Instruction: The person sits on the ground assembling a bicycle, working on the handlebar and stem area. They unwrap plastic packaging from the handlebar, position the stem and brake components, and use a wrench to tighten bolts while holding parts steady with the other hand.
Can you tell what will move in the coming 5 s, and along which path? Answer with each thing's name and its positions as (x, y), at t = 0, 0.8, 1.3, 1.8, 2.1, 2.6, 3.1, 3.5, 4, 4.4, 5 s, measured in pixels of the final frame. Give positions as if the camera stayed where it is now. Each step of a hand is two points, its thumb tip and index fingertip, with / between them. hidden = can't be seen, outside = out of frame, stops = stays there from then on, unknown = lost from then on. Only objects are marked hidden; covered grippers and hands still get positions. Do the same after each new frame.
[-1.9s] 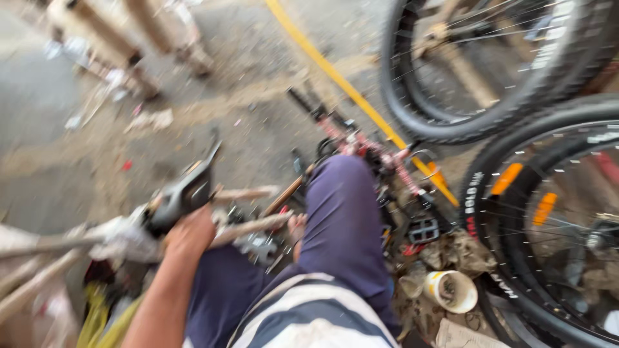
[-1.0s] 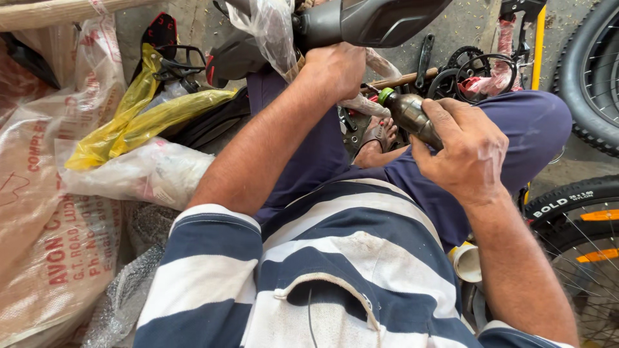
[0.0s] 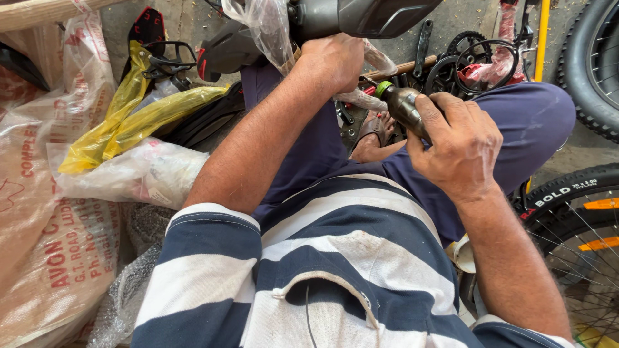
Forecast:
wrapped bicycle fork with black headlight cowl: (308, 15) (312, 16) (312, 17) (306, 18) (306, 20) (304, 21) (300, 22) (298, 22) (278, 21) outside outside
oil bottle with green cap: (408, 110) (411, 110) (428, 83) (406, 54) (414, 55) (416, 56) (408, 57) (411, 57) (440, 56) outside (481, 321)
left hand: (341, 74)/(347, 63) (346, 74)/(353, 61) (346, 69)/(353, 56) (342, 74)/(350, 51) (341, 63)/(365, 11) (336, 69)/(361, 14) (337, 65)/(361, 21) (335, 68)/(361, 12) (326, 79)/(334, 42) (292, 70)/(293, 7) (298, 39)/outside
right hand: (413, 126)/(417, 96) (417, 125)/(425, 96) (431, 96)/(446, 70) (411, 72)/(417, 38) (418, 76)/(425, 43) (416, 76)/(430, 44) (413, 76)/(422, 45) (411, 75)/(425, 43) (430, 70)/(452, 40) (612, 278)/outside (470, 309)/(490, 324)

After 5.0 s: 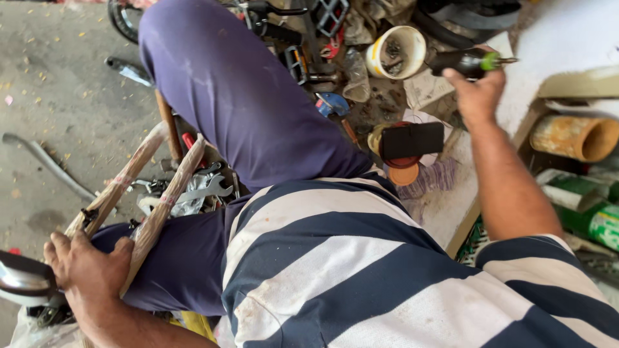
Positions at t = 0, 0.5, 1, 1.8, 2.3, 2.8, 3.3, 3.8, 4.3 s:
wrapped bicycle fork with black headlight cowl: (48, 290) (102, 327) outside outside outside (137, 341) (135, 316) (136, 317) (136, 309)
black V-brake arm: hidden hidden hidden (65, 134) (51, 263) (158, 256) (181, 254) (189, 256) (177, 274)
left hand: (126, 242)/(77, 234) (159, 275)/(108, 278) (193, 310)/(145, 328) (167, 325)/(120, 347) (148, 313)/(110, 328) (132, 287)/(83, 313) (135, 267)/(85, 282) (135, 273)/(87, 294) (125, 273)/(83, 293)
right hand: (445, 74)/(473, 52) (354, 83)/(363, 59) (162, 124)/(148, 114) (83, 143)/(75, 138) (59, 268)/(32, 267) (167, 260)/(142, 260) (199, 250)/(169, 267) (191, 245)/(175, 267) (171, 275)/(146, 270)

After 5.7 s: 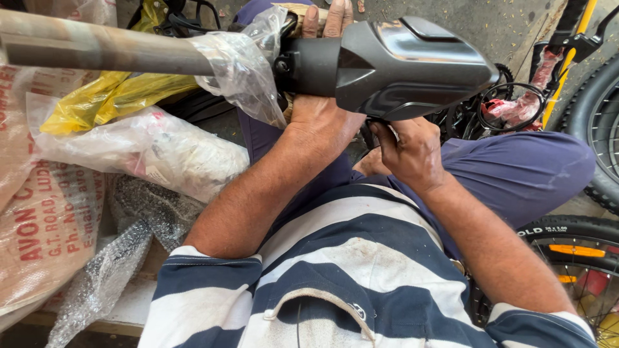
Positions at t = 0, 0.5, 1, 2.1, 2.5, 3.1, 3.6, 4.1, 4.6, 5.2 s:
wrapped bicycle fork with black headlight cowl: (308, 66) (309, 71) (308, 68) (317, 84) (319, 87) (303, 84) (294, 84) (295, 83) (294, 84) (291, 80)
black V-brake arm: (369, 135) (368, 140) (364, 142) (367, 137) (371, 143) (376, 144) (376, 147) (378, 145) (378, 150) (373, 148)
left hand: (373, 78)/(370, 39) (376, 84)/(372, 38) (367, 70)/(365, 33) (152, 68)/(193, 75) (175, 98)/(192, 94) (154, 100)/(178, 93) (167, 99)/(188, 92) (163, 99)/(183, 92) (161, 97)/(180, 91) (155, 114)/(186, 100)
right hand: (376, 124)/(375, 113) (368, 119)/(369, 113) (366, 121)/(366, 109) (373, 120)/(371, 109) (375, 117)/(372, 106) (385, 130)/(375, 116) (385, 123)/(378, 113) (378, 124)/(379, 120) (383, 125)/(382, 122) (388, 134)/(381, 123)

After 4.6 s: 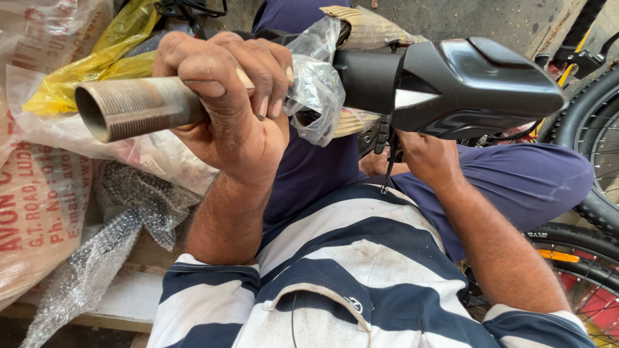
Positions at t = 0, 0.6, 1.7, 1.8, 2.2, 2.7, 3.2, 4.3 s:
wrapped bicycle fork with black headlight cowl: (358, 81) (357, 79) (264, 66) (246, 70) (129, 124) (136, 137) (221, 90) (279, 63)
black V-brake arm: (389, 150) (380, 148) (356, 132) (344, 133) (268, 158) (276, 168) (337, 137) (365, 141)
left hand: (220, 85)/(230, 78) (216, 102)/(237, 88) (0, 53)/(96, 69) outside/(69, 89) outside outside outside/(51, 119) (23, 58)/(106, 64)
right hand: (396, 126)/(394, 123) (396, 135)/(391, 123) (552, 1)/(550, 1) outside (401, 62)/(406, 56) (363, 114)/(361, 103) (387, 123)/(389, 118) (399, 33)/(399, 15)

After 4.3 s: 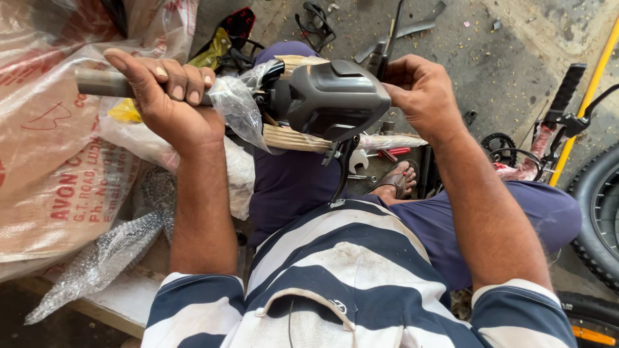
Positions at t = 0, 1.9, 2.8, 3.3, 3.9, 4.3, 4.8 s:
wrapped bicycle fork with black headlight cowl: (282, 99) (356, 51) (350, 59) (354, 54) (354, 44) stops
black V-brake arm: (344, 164) (399, 103) (384, 104) (386, 100) (393, 101) stops
small clear plastic packet of bolts: (349, 128) (349, 128) hidden hidden (404, 139) (402, 139) (398, 160)
left hand: (113, 69)/(160, 82) outside/(293, 7) (290, 2)/(286, 1) outside (391, 150)/(391, 122) (381, 132)/(382, 126) (419, 143)/(419, 134)
right hand: (378, 86)/(379, 74) (389, 112)/(391, 104) (337, 138)/(332, 123) (343, 159)/(336, 153) (431, 138)/(431, 136) (438, 137)/(422, 131) (410, 149)/(412, 142)

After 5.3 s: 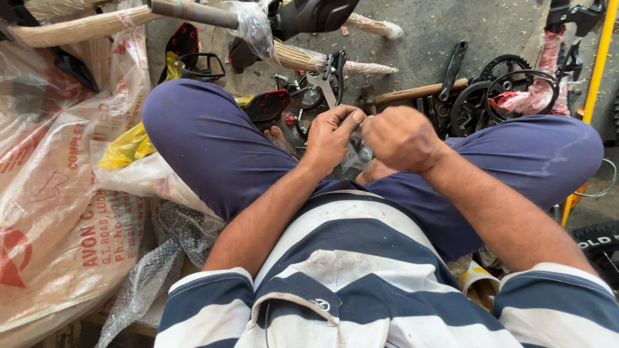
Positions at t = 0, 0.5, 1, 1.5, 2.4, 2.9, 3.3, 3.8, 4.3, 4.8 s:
small clear plastic packet of bolts: (359, 150) (419, 191) (424, 241) (431, 310) (362, 119) (364, 87) (381, 83) (376, 80) (377, 89) (375, 90)
left hand: (360, 113)/(363, 115) (388, 205)/(405, 197) unknown
right hand: (370, 133)/(369, 125) (412, 190)/(417, 179) unknown

